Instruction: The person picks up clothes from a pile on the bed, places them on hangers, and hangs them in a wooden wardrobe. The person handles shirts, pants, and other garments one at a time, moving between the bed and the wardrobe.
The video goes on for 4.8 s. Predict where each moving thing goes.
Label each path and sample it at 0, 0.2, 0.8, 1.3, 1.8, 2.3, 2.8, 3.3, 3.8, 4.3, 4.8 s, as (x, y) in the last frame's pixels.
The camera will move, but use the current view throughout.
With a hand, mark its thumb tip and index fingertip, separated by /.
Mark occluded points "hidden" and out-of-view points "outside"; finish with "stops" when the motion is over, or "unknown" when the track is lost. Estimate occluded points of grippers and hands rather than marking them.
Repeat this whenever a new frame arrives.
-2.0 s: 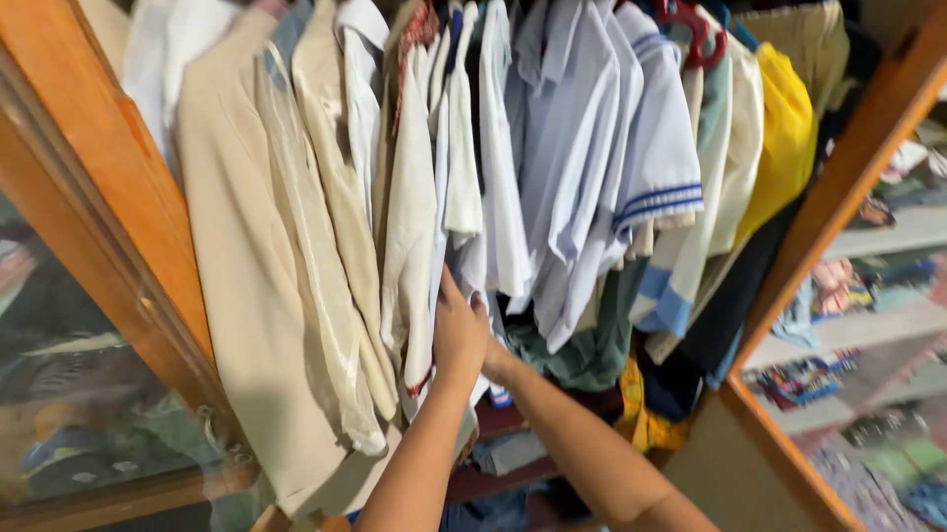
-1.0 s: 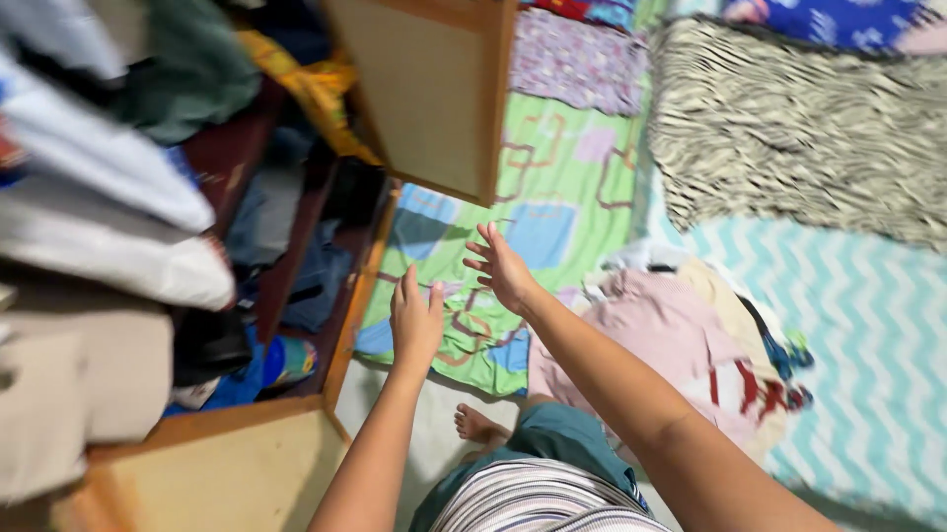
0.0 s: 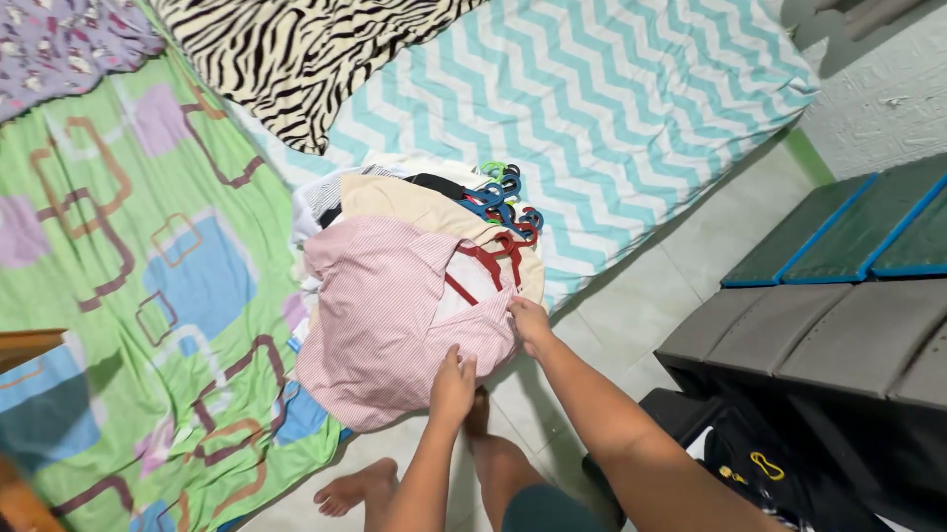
pink striped shirt on red hanger: (400, 318) (400, 318) (410, 322) (415, 391) outside outside hidden hidden hidden hidden hidden
left hand: (472, 355)/(455, 344) (485, 334)/(470, 328) (480, 357)/(463, 348) (367, 422)/(340, 415) outside unknown
right hand: (509, 303)/(505, 298) (516, 289)/(516, 282) (496, 291)/(499, 277) (354, 401)/(338, 389) outside unknown

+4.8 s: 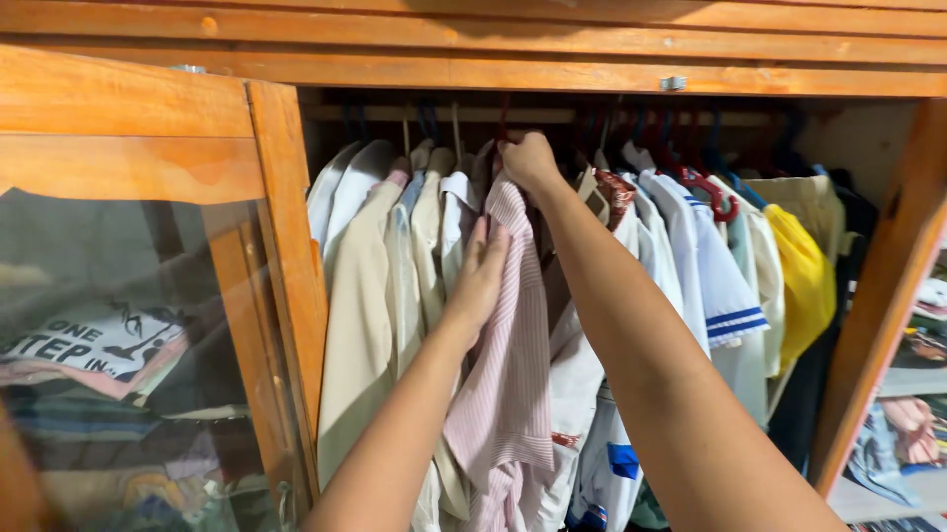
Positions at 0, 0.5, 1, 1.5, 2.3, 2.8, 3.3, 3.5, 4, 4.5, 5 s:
pink striped shirt on red hanger: (506, 347) (499, 377) (491, 333) (485, 265) stops
left hand: (497, 232)/(480, 220) (500, 277)/(449, 246) (491, 400)/(458, 388) (563, 529)/(552, 506) outside unknown
right hand: (501, 141)/(495, 150) (490, 170)/(484, 168) (486, 438)/(471, 442) (589, 518)/(582, 503) outside unknown

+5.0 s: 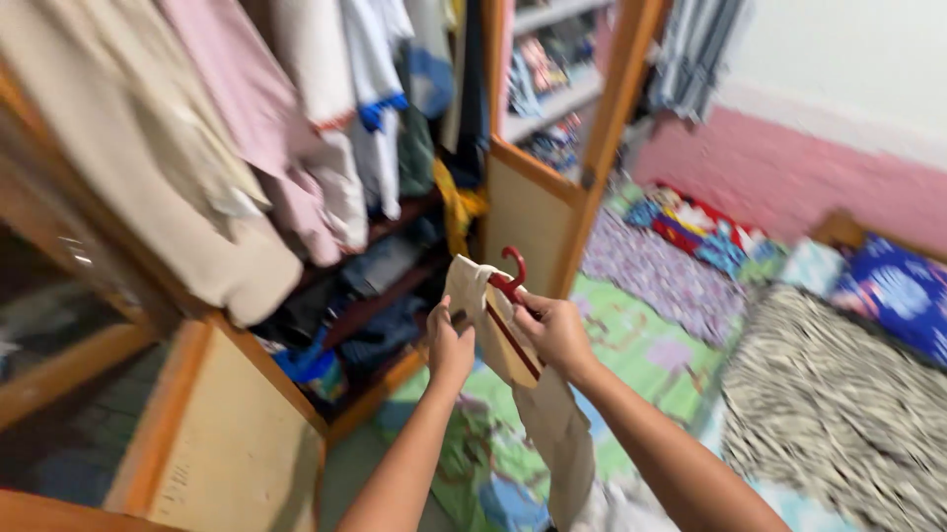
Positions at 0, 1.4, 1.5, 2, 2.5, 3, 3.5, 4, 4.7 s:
beige collared shirt on red hanger: (536, 392) (376, 119) (368, 112) (312, 57) (231, 58) (227, 63) (226, 14) (245, 43) (245, 43)
white shirt with red patterned collar: (318, 66) outside outside outside outside stops
left hand: (470, 322)/(446, 296) outside outside outside outside outside (254, 119)/(217, 84) (346, 196)/(320, 164) (468, 343)/(472, 311)
right hand: (517, 306)/(518, 291) outside/(316, 1) outside outside outside outside (253, 54)/(251, 37) (350, 219)/(348, 194) (480, 355)/(503, 339)

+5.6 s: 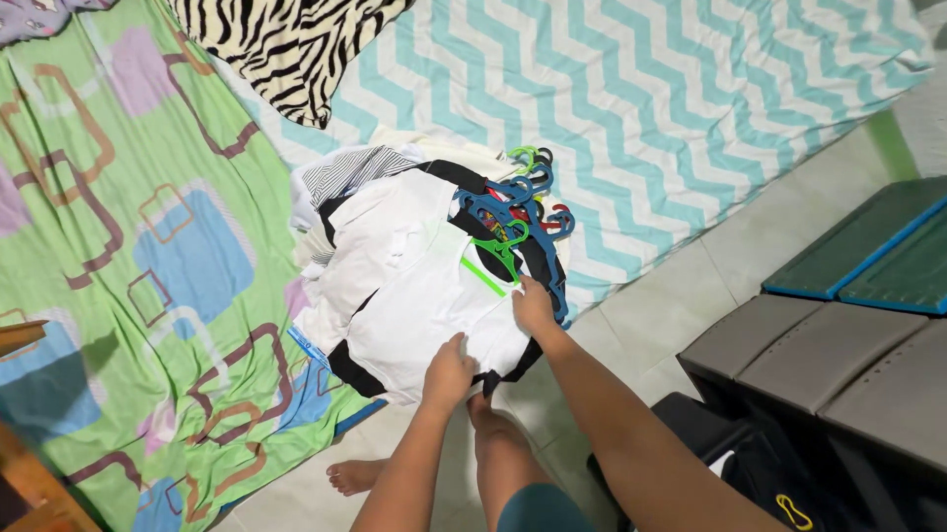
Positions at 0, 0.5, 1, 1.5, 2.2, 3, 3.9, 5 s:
white T-shirt on green hanger: (429, 303) (418, 320) outside hidden hidden hidden hidden hidden
left hand: (468, 359)/(459, 334) (460, 395)/(449, 371) (333, 460)/(281, 439) outside unknown
right hand: (514, 290)/(521, 276) (497, 301)/(502, 287) (313, 473)/(290, 424) outside unknown

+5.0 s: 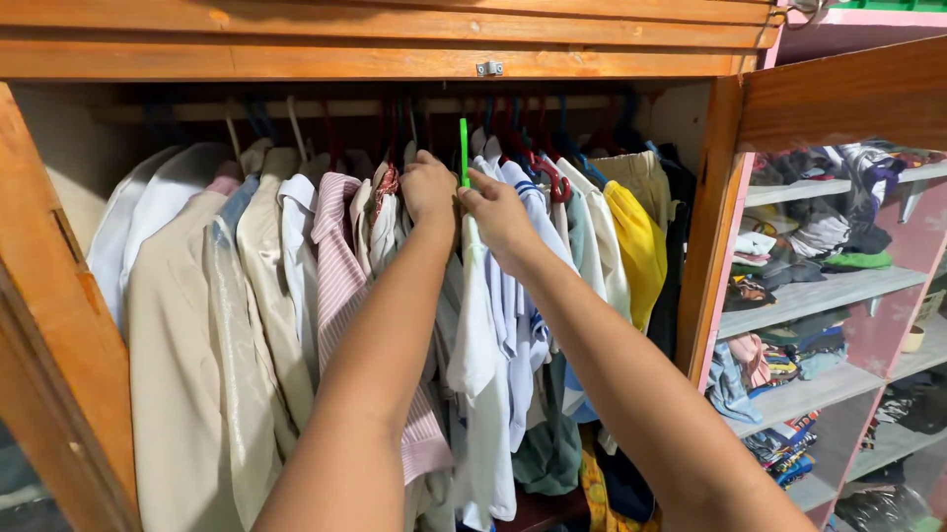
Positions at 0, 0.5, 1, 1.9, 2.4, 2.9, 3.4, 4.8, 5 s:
pink striped shirt on red hanger: (340, 273) (274, 257) (333, 402) stops
white T-shirt on green hanger: (481, 355) (472, 324) (441, 313) (380, 254) stops
white shirt with red patterned collar: (385, 214) (292, 226) (324, 248) stops
left hand: (439, 168)/(422, 168) (352, 187)/(349, 190) (365, 242)/(355, 206) (471, 407)/(440, 371) outside/(567, 516) outside unknown
right hand: (462, 191)/(468, 171) (441, 158)/(432, 142) (398, 151)/(392, 155) (463, 403)/(450, 387) outside outside unknown

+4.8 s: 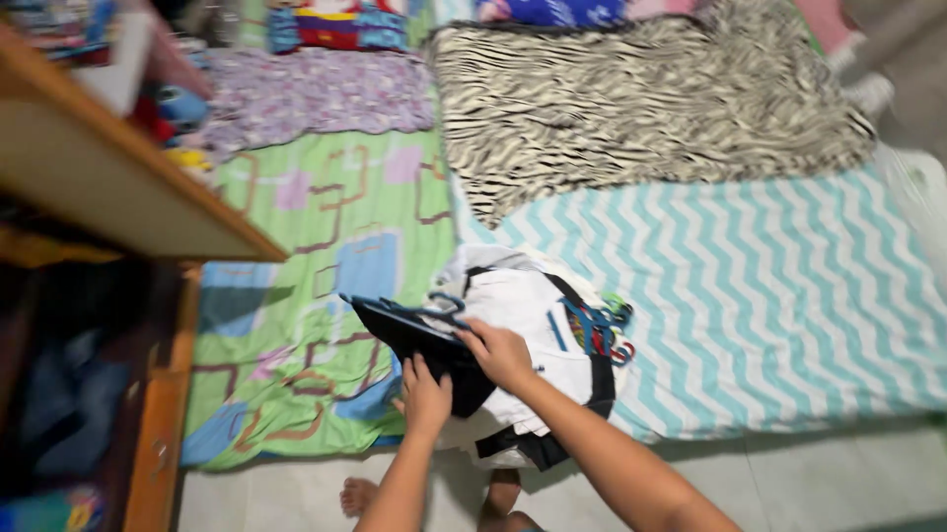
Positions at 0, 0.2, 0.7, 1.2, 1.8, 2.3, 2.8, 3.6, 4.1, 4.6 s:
black pants on blue hanger: (429, 355) (370, 326) (227, 287) (53, 251) outside outside outside outside outside outside
left hand: (448, 376)/(416, 352) (371, 358)/(318, 343) (132, 330)/(83, 308) outside unknown
right hand: (461, 332)/(461, 320) (369, 303)/(375, 292) (80, 194)/(85, 198) outside unknown

